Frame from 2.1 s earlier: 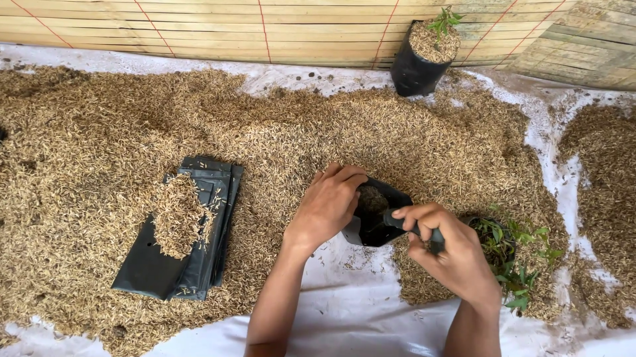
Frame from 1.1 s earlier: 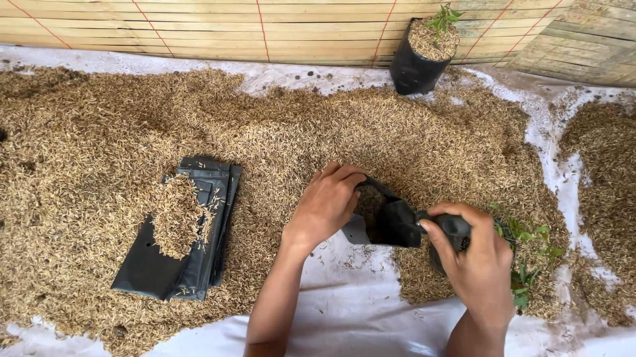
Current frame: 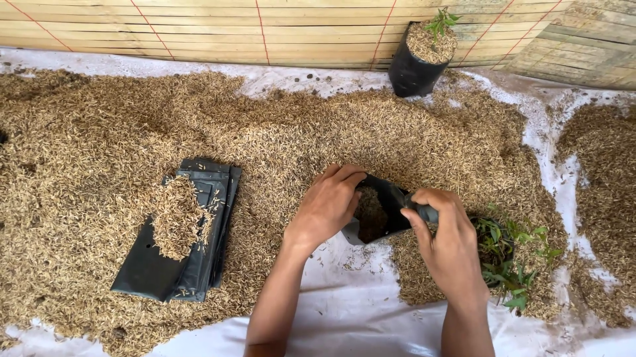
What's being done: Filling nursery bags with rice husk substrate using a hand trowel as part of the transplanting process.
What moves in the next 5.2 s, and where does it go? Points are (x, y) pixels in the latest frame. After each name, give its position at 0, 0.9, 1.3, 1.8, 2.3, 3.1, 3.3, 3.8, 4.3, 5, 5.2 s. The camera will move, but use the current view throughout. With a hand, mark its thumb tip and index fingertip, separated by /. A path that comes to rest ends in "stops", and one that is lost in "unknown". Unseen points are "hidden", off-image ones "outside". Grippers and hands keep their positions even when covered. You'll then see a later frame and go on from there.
black hand trowel: (409, 203) (392, 201) (389, 203) (382, 214) (400, 206) (444, 157) (434, 157) (410, 165) (396, 163) (381, 171) (377, 174)
left hand: (352, 194)/(359, 179) (345, 193)/(358, 180) (343, 196)/(356, 182) (350, 195)/(358, 182) (336, 196)/(358, 180) (346, 195)/(353, 187) (347, 195)/(353, 186) (349, 195)/(354, 185) (349, 194)/(355, 184) (347, 191)/(359, 176) (346, 183)/(358, 164)
right hand: (404, 210)/(423, 197) (402, 225)/(413, 218) (406, 229)/(416, 223) (405, 241)/(411, 231) (415, 209)/(434, 192) (470, 169)/(488, 169) (460, 168)/(475, 170) (444, 169)/(458, 172) (434, 167)/(447, 166) (398, 177)/(407, 172) (384, 187)/(391, 177)

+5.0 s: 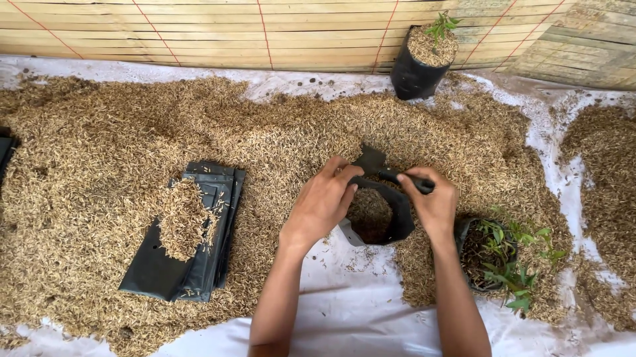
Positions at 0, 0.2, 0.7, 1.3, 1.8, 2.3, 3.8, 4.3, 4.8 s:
black hand trowel: (382, 172) (378, 174) (393, 175) (444, 197) (448, 210) (404, 228) (393, 211) (408, 230) (411, 215)
left hand: (347, 190)/(358, 175) (345, 182)/(357, 164) (344, 188)/(354, 180) (338, 220)/(346, 221) (336, 221)/(344, 218) (352, 203)/(356, 196) (357, 194)/(361, 182) (362, 196)/(368, 179) (363, 195)/(368, 183)
right hand: (398, 177)/(407, 172) (385, 187)/(391, 178) (404, 183)/(410, 178) (459, 207)/(464, 197) (468, 224)/(473, 207) (422, 240)/(420, 223) (403, 232)/(397, 215) (422, 248)/(420, 230) (421, 220)/(440, 206)

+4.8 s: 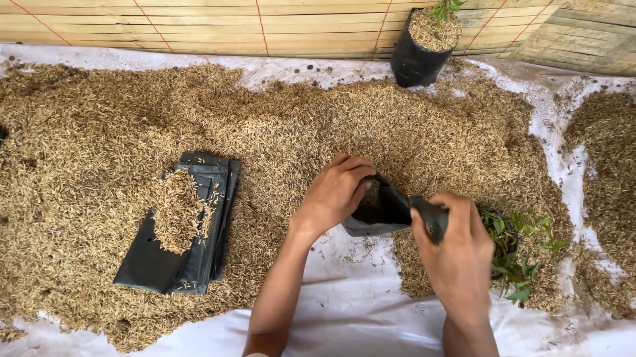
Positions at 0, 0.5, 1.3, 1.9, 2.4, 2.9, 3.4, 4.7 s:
black hand trowel: (414, 207) (413, 190) (412, 188) (459, 189) (472, 158) (446, 159) (426, 158) (424, 155)
left hand: (364, 187)/(370, 175) (364, 186)/(370, 172) (361, 185)/(369, 170) (341, 175)/(357, 164) (341, 175)/(357, 168) (346, 177)/(355, 170) (347, 176)/(353, 172) (353, 186)/(360, 179)
right hand: (425, 213)/(445, 199) (420, 195)/(443, 193) (424, 193)/(454, 189) (491, 183)/(541, 191) (479, 156)/(502, 166) (463, 157)/(487, 160) (450, 158)/(473, 158) (460, 157)/(483, 153)

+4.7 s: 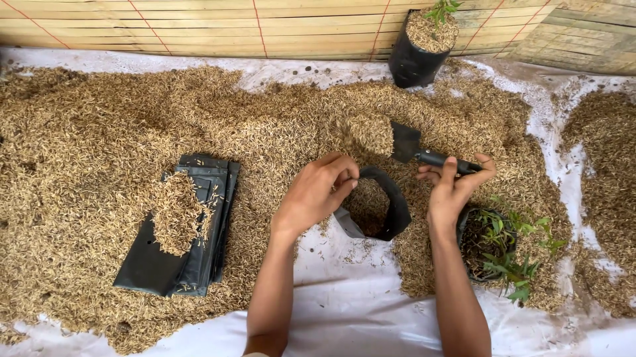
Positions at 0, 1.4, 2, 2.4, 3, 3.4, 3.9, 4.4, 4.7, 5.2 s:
black hand trowel: (418, 154) (437, 166) (424, 175) (408, 170) (394, 165) (401, 161) (427, 173) (438, 177) (441, 162) (410, 162)
open black plastic nursery bag: (372, 204) (374, 203) (362, 214) stops
left hand: (349, 185)/(355, 179) (333, 217)/(337, 212) (306, 210)/(327, 202) (313, 209)/(332, 199) (325, 208)/(341, 189) (323, 207)/(342, 190) (320, 206)/(340, 185) (314, 202)/(334, 186) (314, 206)/(333, 192) (322, 207)/(336, 191)
right hand: (454, 156)/(476, 152) (461, 160)/(476, 159) (452, 161)/(470, 161) (436, 157)/(456, 159) (422, 162)/(441, 161) (434, 158)/(454, 158) (464, 160)/(493, 157) (483, 165)/(517, 169) (463, 161)/(484, 160) (430, 160)/(450, 161)

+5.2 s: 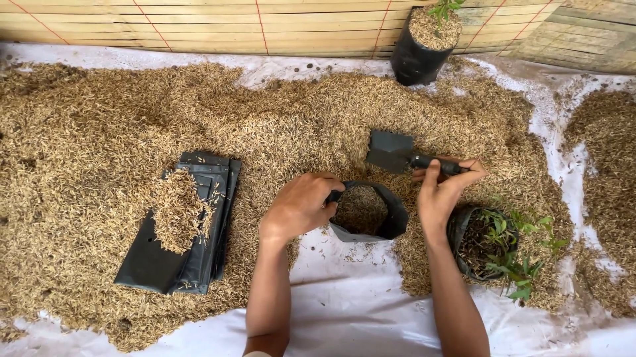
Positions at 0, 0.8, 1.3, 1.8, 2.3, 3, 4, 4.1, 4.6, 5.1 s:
black hand trowel: (413, 160) (401, 156) (394, 151) (444, 162) (456, 157) (449, 152) (397, 193) (390, 189) (389, 201) (394, 199)
left hand: (326, 205)/(339, 189) (327, 202)/(346, 184) (332, 203)/(351, 183) (336, 194)/(346, 183) (339, 192)/(343, 182) (340, 194)/(351, 183) (346, 183)/(354, 169) (350, 181)/(357, 167) (352, 178)/(356, 172) (348, 177)/(355, 172)
right hand: (434, 158)/(455, 159) (428, 160)/(445, 162) (427, 159)/(443, 160) (483, 158)/(513, 162) (518, 161)/(534, 168) (418, 187)/(442, 141) (404, 180)/(400, 191) (398, 184)/(396, 196) (393, 191)/(390, 196) (400, 190)/(402, 204)

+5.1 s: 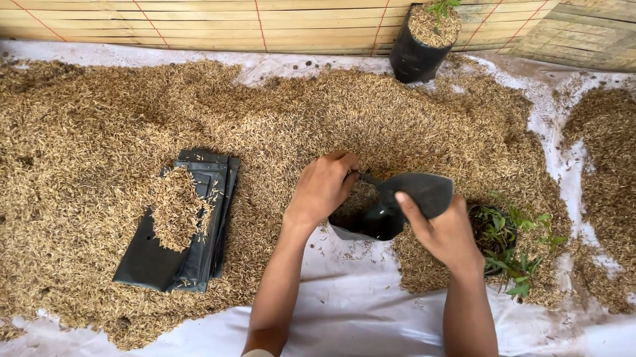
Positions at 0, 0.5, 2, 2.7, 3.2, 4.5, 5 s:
black hand trowel: (394, 198) (408, 196) (385, 194) (388, 225) (397, 228) (387, 203) (385, 200)
right hand: (399, 189)/(402, 203) (414, 188)/(417, 205) (379, 191)/(375, 186) (385, 224)/(378, 218) (404, 230)/(387, 226) (393, 201)/(384, 196) (389, 198)/(381, 192)

